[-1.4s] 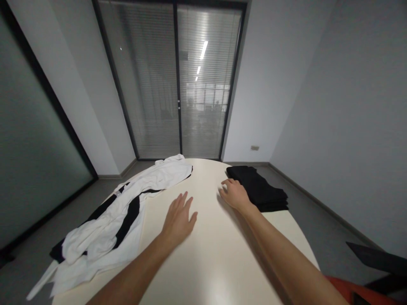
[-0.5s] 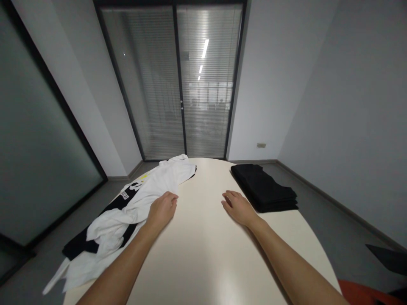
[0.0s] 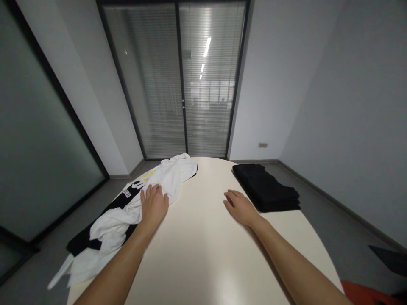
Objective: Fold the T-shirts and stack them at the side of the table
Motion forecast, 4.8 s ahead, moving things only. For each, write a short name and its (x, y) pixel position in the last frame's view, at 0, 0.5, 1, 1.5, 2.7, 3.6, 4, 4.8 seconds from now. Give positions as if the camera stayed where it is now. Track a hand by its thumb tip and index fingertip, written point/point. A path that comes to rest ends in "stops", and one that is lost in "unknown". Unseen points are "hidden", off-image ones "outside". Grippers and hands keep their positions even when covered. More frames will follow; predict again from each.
white T-shirt: (139, 206) (167, 210) (176, 213) (208, 226) (210, 248) (214, 248) (210, 253) (199, 244)
left hand: (164, 194)/(161, 187) (201, 218)/(209, 217) (207, 225)/(209, 216) (216, 230)/(221, 217) (200, 214)/(202, 198) (202, 214)/(202, 205) (203, 220)/(198, 189) (189, 204)/(190, 203)
right hand: (226, 200)/(224, 195) (226, 201)/(224, 195) (223, 199)/(219, 194) (216, 204)/(213, 195) (222, 218)/(216, 217) (219, 226)/(212, 197) (225, 227)/(201, 212) (221, 234)/(224, 230)

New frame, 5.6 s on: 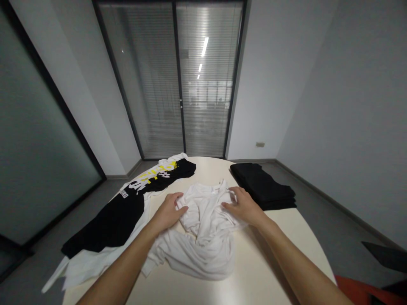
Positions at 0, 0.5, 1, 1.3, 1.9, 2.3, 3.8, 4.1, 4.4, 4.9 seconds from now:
white T-shirt: (202, 230) (200, 228) (194, 218) (196, 215) (194, 208) (200, 206) (205, 195) (203, 198) stops
left hand: (186, 207)/(183, 195) (186, 213)/(186, 216) (184, 207)/(186, 194) (176, 207)/(183, 202) (182, 207)/(185, 201) (196, 229)/(201, 221) (179, 191)/(179, 191) (171, 188)/(170, 186) (189, 204)/(186, 186) (186, 206)/(182, 191)
right hand: (223, 204)/(228, 189) (233, 207)/(225, 201) (220, 209)/(214, 202) (226, 198)/(221, 198) (221, 205)/(212, 195) (220, 221)/(208, 207) (238, 184)/(239, 183) (238, 190)/(237, 176) (235, 193)/(230, 186) (234, 189)/(237, 192)

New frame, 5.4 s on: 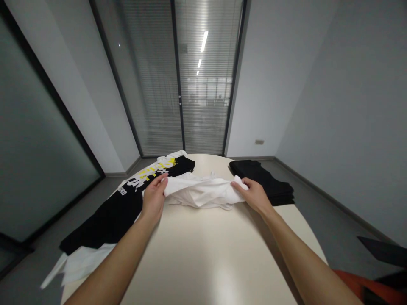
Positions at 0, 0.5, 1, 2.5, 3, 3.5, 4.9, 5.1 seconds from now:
white T-shirt: (203, 191) (196, 191) (196, 190) (207, 201) (210, 198) (209, 199) (212, 228) (212, 228)
left hand: (170, 179)/(168, 174) (159, 178)/(141, 168) (158, 181)/(149, 169) (145, 172)/(156, 197) unknown
right hand: (233, 183)/(237, 188) (232, 203)/(231, 194) (237, 184)/(237, 179) (269, 171)/(264, 180) (267, 169)/(268, 168) (268, 171)/(268, 170) (253, 206)/(237, 206) (244, 207)/(235, 207)

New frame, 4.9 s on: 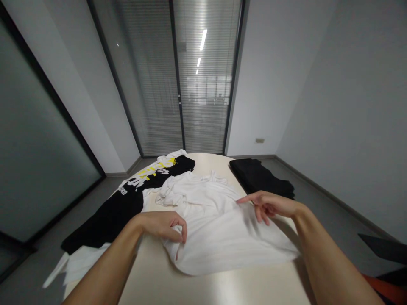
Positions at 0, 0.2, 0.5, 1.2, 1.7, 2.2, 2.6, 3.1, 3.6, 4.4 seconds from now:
white T-shirt: (213, 227) (213, 227) (210, 229) (208, 229) (208, 230) (205, 233) (202, 237) (202, 238) (205, 238) (208, 235)
left hand: (187, 245)/(184, 245) (192, 241)/(187, 255) (192, 256)/(190, 252) (196, 265)/(198, 260) (198, 214)/(201, 206) (189, 254)/(194, 205) (193, 215)/(187, 212) (188, 224)/(190, 202) (187, 205)/(185, 194) (176, 196)/(172, 192)
right hand: (254, 204)/(238, 204) (245, 206)/(236, 206) (243, 234)/(233, 225) (234, 259)/(234, 255) (232, 265)/(228, 261) (220, 228)/(212, 210) (223, 257)/(204, 216) (219, 253)/(205, 225) (225, 198)/(223, 197) (251, 172)/(248, 173)

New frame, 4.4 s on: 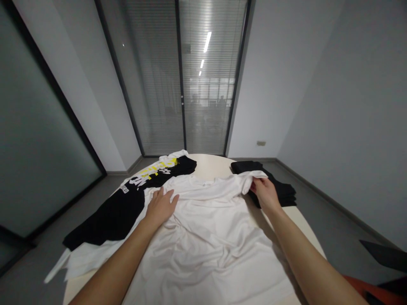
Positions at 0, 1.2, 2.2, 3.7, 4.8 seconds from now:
left hand: (177, 196)/(174, 191) (171, 194)/(173, 188) (154, 179)/(150, 175) (176, 193)/(174, 189) (172, 187)/(173, 186)
right hand: (252, 175)/(250, 175) (255, 183)/(252, 176) (252, 189)/(244, 184) (237, 192)/(234, 189) (241, 186)/(240, 185)

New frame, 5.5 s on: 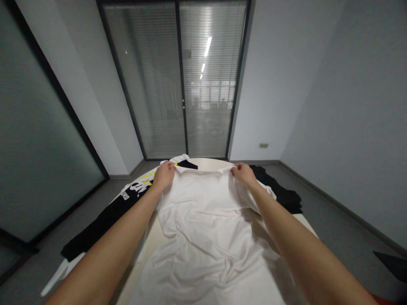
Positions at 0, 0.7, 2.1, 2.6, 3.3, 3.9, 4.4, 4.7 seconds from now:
white T-shirt: (207, 230) (204, 216) (204, 222) (204, 225) (204, 231) (203, 235) (204, 237) (206, 239)
left hand: (172, 166)/(174, 165) (181, 168)/(179, 159) (162, 170)/(152, 166) (149, 171)/(145, 168) (160, 196)/(157, 191) (151, 197)/(152, 191) (158, 204)/(158, 193) (158, 203)/(160, 193)
right hand: (234, 169)/(232, 169) (227, 159)/(228, 161) (248, 165)/(256, 162) (252, 170)/(254, 170) (258, 176)/(262, 170) (244, 209)/(242, 207) (255, 238)/(247, 217) (267, 243)/(257, 224)

